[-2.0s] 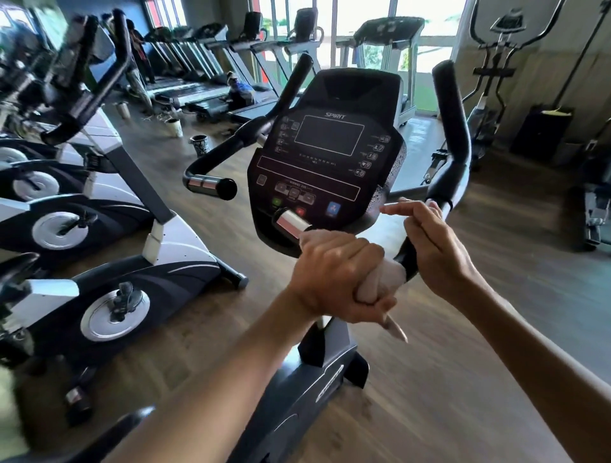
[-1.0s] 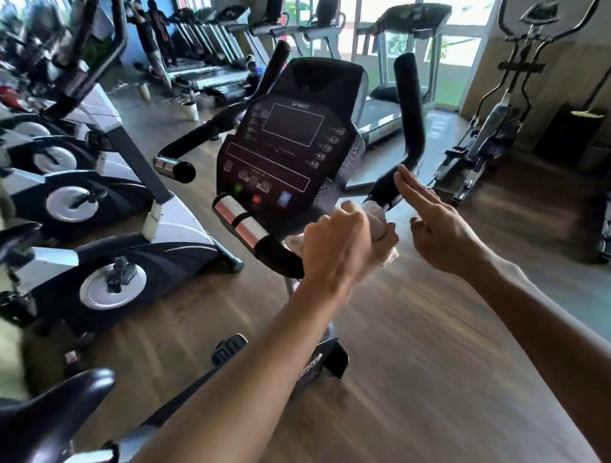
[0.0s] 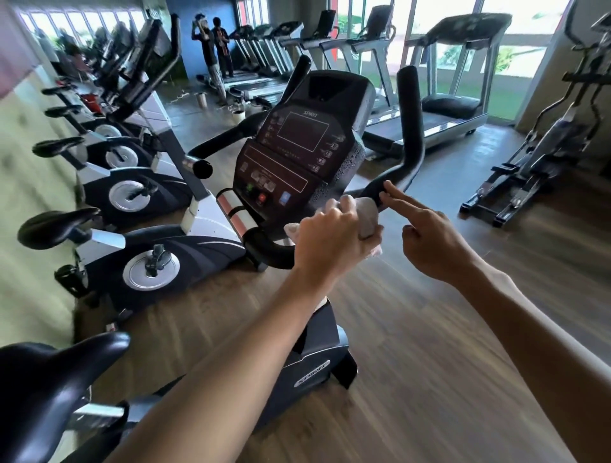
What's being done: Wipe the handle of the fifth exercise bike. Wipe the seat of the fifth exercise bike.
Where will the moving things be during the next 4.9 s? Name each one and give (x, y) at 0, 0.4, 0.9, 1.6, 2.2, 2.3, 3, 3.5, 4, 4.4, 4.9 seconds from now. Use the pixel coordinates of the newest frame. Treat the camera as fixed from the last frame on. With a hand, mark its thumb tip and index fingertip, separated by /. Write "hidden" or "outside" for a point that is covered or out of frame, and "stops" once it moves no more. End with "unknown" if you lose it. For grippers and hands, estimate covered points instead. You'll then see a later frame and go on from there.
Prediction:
light gray cleaning rag: (355, 221) (280, 275) (62, 417) (11, 400) outside outside outside outside outside outside outside
left hand: (379, 229)/(339, 213) (315, 297)/(278, 244) (43, 411)/(44, 382) outside outside outside outside outside outside outside outside
right hand: (416, 232)/(381, 193) (293, 266)/(277, 260) (65, 379)/(51, 374) outside/(16, 354) outside outside outside outside outside (1, 370)/(4, 357) outside/(3, 360)

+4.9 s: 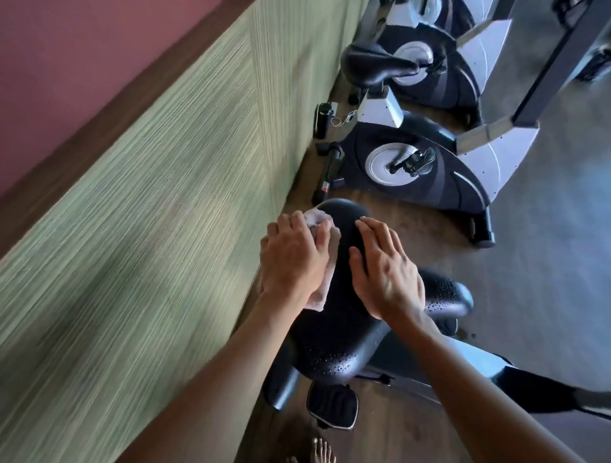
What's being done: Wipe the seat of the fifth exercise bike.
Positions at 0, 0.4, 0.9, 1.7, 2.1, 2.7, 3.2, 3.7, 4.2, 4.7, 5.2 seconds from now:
light gray cleaning rag: (307, 258) (324, 229) (302, 267) (326, 224) (356, 231) (411, 275) (413, 287) (394, 295) (419, 294) (388, 327) (357, 344)
left hand: (324, 221)/(300, 223) (343, 195)/(326, 197) (309, 245)/(307, 218) (366, 208)/(352, 206) (415, 253)/(387, 256) (466, 277)/(438, 281) (468, 272)/(445, 270) (437, 275)/(401, 255) (463, 299)/(436, 261) (425, 289)/(385, 272) (393, 327)/(368, 301)
right hand: (353, 248)/(359, 224) (338, 248)/(358, 222) (338, 244)/(358, 219) (359, 239)/(375, 217) (449, 244)/(443, 229) (491, 242)/(464, 242) (509, 239)/(460, 238) (523, 242)/(466, 248) (512, 232)/(461, 243) (483, 254)/(433, 266) (413, 270)/(369, 264)

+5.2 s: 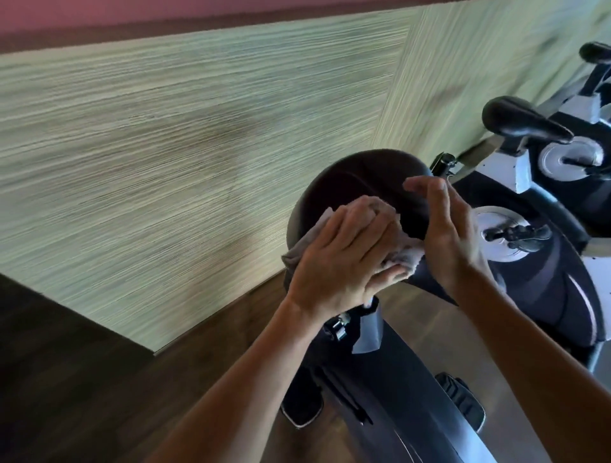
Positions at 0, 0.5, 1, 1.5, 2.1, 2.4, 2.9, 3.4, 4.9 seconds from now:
light gray cleaning rag: (353, 243) (321, 216) (322, 207) (334, 222) (392, 250) (381, 254) (402, 257) (341, 265) (334, 259)
left hand: (397, 255)/(385, 216) (328, 193)/(324, 177) (351, 182)/(340, 156) (350, 205)/(353, 183) (438, 286)/(421, 240) (407, 276)/(417, 247) (433, 291)/(432, 243) (361, 280)/(354, 251) (365, 294)/(357, 238)
right hand: (446, 179)/(406, 181) (387, 181)/(386, 166) (381, 186)/(389, 166) (384, 210)/(380, 189) (469, 263)/(449, 244) (472, 275)/(451, 250) (488, 284)/(457, 248) (468, 279)/(459, 247) (385, 281)/(382, 240)

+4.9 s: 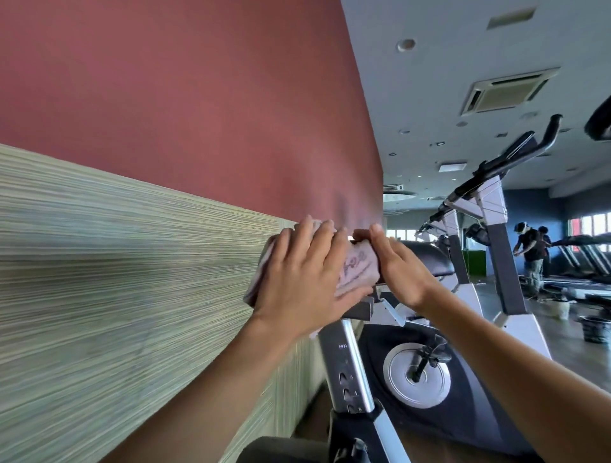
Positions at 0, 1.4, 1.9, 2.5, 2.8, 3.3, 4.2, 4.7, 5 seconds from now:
light gray cleaning rag: (320, 267) (303, 255) (296, 265) (304, 246) (305, 244) (290, 246) (299, 244) (280, 240) (282, 225)
left hand: (364, 279)/(330, 231) (320, 232)/(309, 241) (336, 247)/(317, 241) (332, 223)/(314, 243) (336, 218)/(317, 233) (319, 227)/(303, 236) (326, 233)/(319, 239) (313, 232)/(302, 238) (330, 208)/(306, 223)
right hand: (371, 217)/(346, 247) (356, 243)/(340, 239) (350, 247)/(340, 234) (354, 254)/(344, 240) (353, 255)/(345, 245) (342, 233)/(341, 235) (342, 231)/(344, 232) (328, 235)/(356, 236) (341, 191)/(360, 196)

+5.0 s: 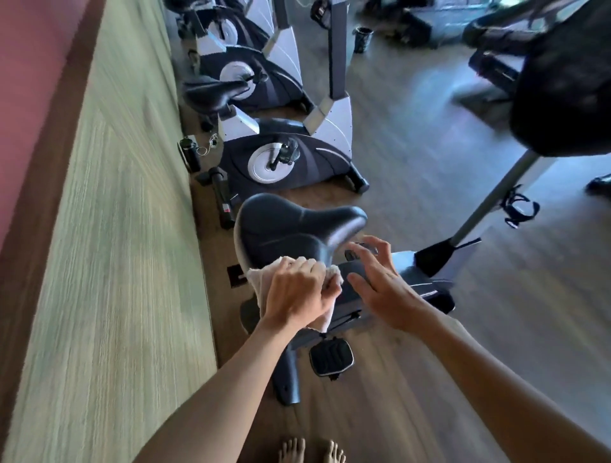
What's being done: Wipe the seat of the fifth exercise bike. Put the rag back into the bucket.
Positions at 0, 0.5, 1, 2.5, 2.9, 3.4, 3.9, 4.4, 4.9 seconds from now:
light gray cleaning rag: (294, 291) (446, 312) outside outside outside (599, 65) (558, 31) (514, 2) outside
left hand: (333, 273)/(313, 283) (506, 313)/(469, 315) outside outside outside outside/(604, 66) (568, 25)/(565, 29) outside/(520, 1) outside
right hand: (350, 277)/(346, 248) (560, 351)/(545, 330) outside outside outside outside (579, 35)/(576, 36) (536, 6)/(534, 8) outside

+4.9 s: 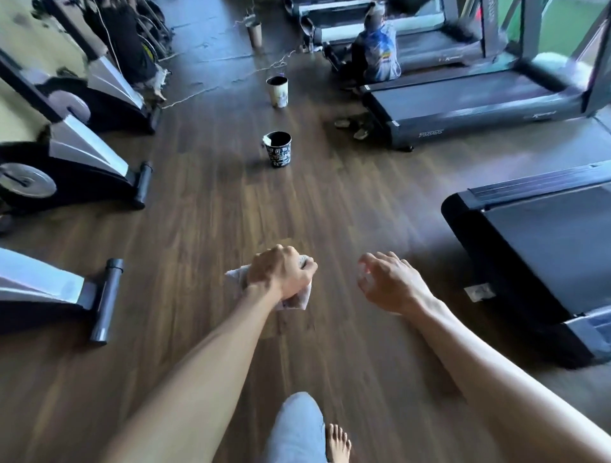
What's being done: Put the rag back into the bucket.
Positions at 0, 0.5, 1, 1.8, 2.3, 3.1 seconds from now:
light gray cleaning rag: (275, 284) (291, 140) (295, 76) (277, 31) (270, 18) (270, 44)
left hand: (310, 259)/(294, 274) (314, 122)/(304, 135) (309, 65)/(303, 74) (273, 14)/(275, 24) (269, 20)/(251, 15) (267, 38)/(267, 45)
right hand: (357, 275)/(362, 267) (346, 126)/(348, 126) (334, 68)/(335, 69) (280, 29)/(287, 30) (267, 11)/(268, 8) (268, 41)/(268, 51)

